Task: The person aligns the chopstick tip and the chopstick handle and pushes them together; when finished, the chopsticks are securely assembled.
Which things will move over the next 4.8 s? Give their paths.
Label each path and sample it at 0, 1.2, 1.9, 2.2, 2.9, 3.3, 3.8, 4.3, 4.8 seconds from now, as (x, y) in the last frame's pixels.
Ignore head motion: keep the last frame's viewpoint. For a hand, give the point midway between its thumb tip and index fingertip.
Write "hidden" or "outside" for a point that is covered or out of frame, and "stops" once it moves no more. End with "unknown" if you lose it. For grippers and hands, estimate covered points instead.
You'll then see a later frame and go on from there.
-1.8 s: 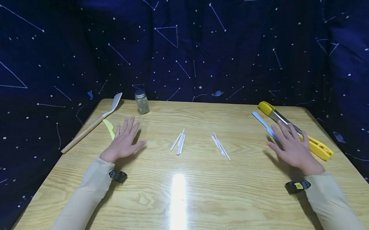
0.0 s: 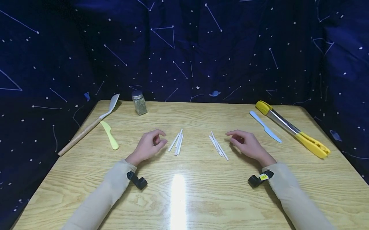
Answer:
white chopstick handle: (178, 144) (178, 144) (179, 145) (182, 145) (185, 141) (186, 140) (187, 140) (189, 140) (191, 141)
white chopstick tip: (216, 143) (216, 143) (218, 143) (218, 146) (220, 140) (220, 136) (217, 136) (213, 139) (212, 140)
white chopstick handle: (180, 144) (180, 144) (182, 144) (186, 145) (190, 144) stops
left hand: (170, 138) (181, 152) (180, 153) (179, 153) (179, 147) (180, 145) (181, 143) (183, 144) (185, 145)
right hand: (232, 137) (220, 145) (220, 146) (221, 145) (222, 140) (222, 137) (219, 136) (215, 138) (213, 139)

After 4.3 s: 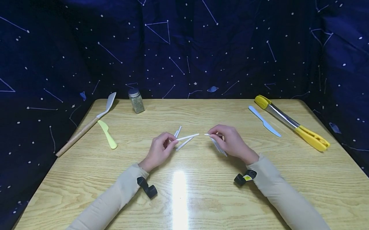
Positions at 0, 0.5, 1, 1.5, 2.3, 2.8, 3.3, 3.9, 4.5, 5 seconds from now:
white chopstick handle: (187, 137) (189, 138) (190, 140) (190, 142) (190, 144) (190, 145) (189, 146) (190, 145) (185, 165) (184, 170)
white chopstick tip: (212, 135) (210, 136) (210, 137) (211, 140) (211, 141) (210, 142) (209, 144) (210, 143) (199, 156) (201, 152)
left hand: (181, 141) (183, 142) (183, 144) (184, 145) (184, 146) (184, 148) (185, 149) (186, 148) (197, 157) (198, 163)
right hand: (213, 135) (211, 136) (210, 137) (211, 139) (210, 141) (209, 142) (209, 144) (210, 143) (203, 155) (206, 152)

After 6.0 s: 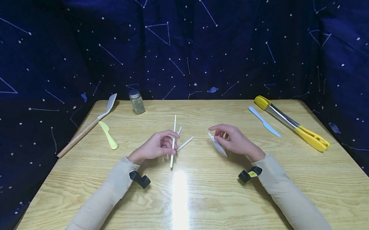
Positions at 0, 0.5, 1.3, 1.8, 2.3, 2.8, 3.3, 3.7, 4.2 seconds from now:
white chopstick handle: (172, 155) (159, 147) (149, 142) stops
white chopstick tip: (175, 127) (159, 123) (147, 121) (150, 124) stops
left hand: (181, 145) (167, 138) (155, 135) (153, 135) (154, 134) (161, 134) (173, 142) (174, 146) (172, 146)
right hand: (215, 134) (219, 141) (220, 139) (220, 139) (219, 141) (218, 143) stops

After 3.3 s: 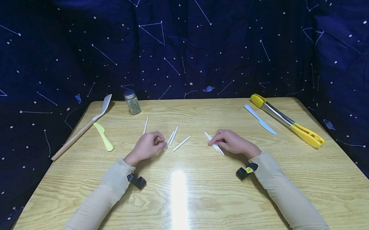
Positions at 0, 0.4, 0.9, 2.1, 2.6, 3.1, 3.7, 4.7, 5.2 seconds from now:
white chopstick handle: (170, 140) (169, 139) (170, 140) (176, 134) (179, 134) (184, 139) (186, 140) (187, 143) (188, 145)
white chopstick tip: (212, 142) (212, 141) (214, 140) (215, 132) (213, 130) (208, 135) (207, 137) stops
left hand: (169, 142) (171, 146) (168, 146) (174, 140) (175, 141) (178, 141) (179, 143) (182, 146) (183, 149)
right hand: (215, 143) (217, 143) (217, 143) (219, 133) (216, 131) (210, 135) (207, 138) (208, 140) (209, 141)

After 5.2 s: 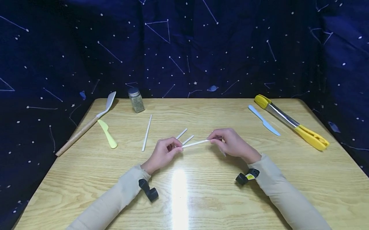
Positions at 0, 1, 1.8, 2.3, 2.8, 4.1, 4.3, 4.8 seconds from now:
white chopstick handle: (191, 144) (187, 155) (189, 170) (189, 169) (184, 162) (159, 140) (156, 139) (154, 141)
white chopstick tip: (211, 140) (207, 148) (203, 156) (207, 148) (197, 136) (158, 116) (155, 115) (154, 123)
left hand: (186, 148) (190, 156) (197, 168) (196, 167) (190, 161) (164, 139) (162, 139) (160, 139)
right hand: (213, 141) (210, 147) (208, 154) (209, 139) (217, 131) (219, 141) (220, 143) (220, 145)

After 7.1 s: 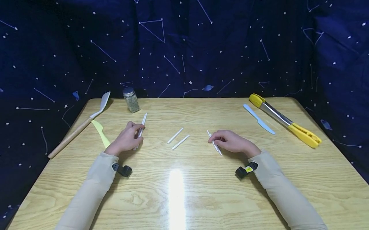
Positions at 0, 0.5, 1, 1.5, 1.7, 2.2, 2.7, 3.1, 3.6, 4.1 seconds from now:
white chopstick tip: (214, 143) (214, 143) (214, 143) (214, 143) (214, 143) (214, 145) (214, 146) (214, 141) (215, 131) (212, 130)
left hand: (147, 131) (148, 129) (149, 123) (157, 130) (163, 134) (172, 141) (173, 143) (172, 141) (172, 138) (175, 138)
right hand: (215, 142) (215, 141) (216, 142) (217, 144) (217, 144) (217, 145) (218, 145) (216, 143) (218, 132) (214, 131)

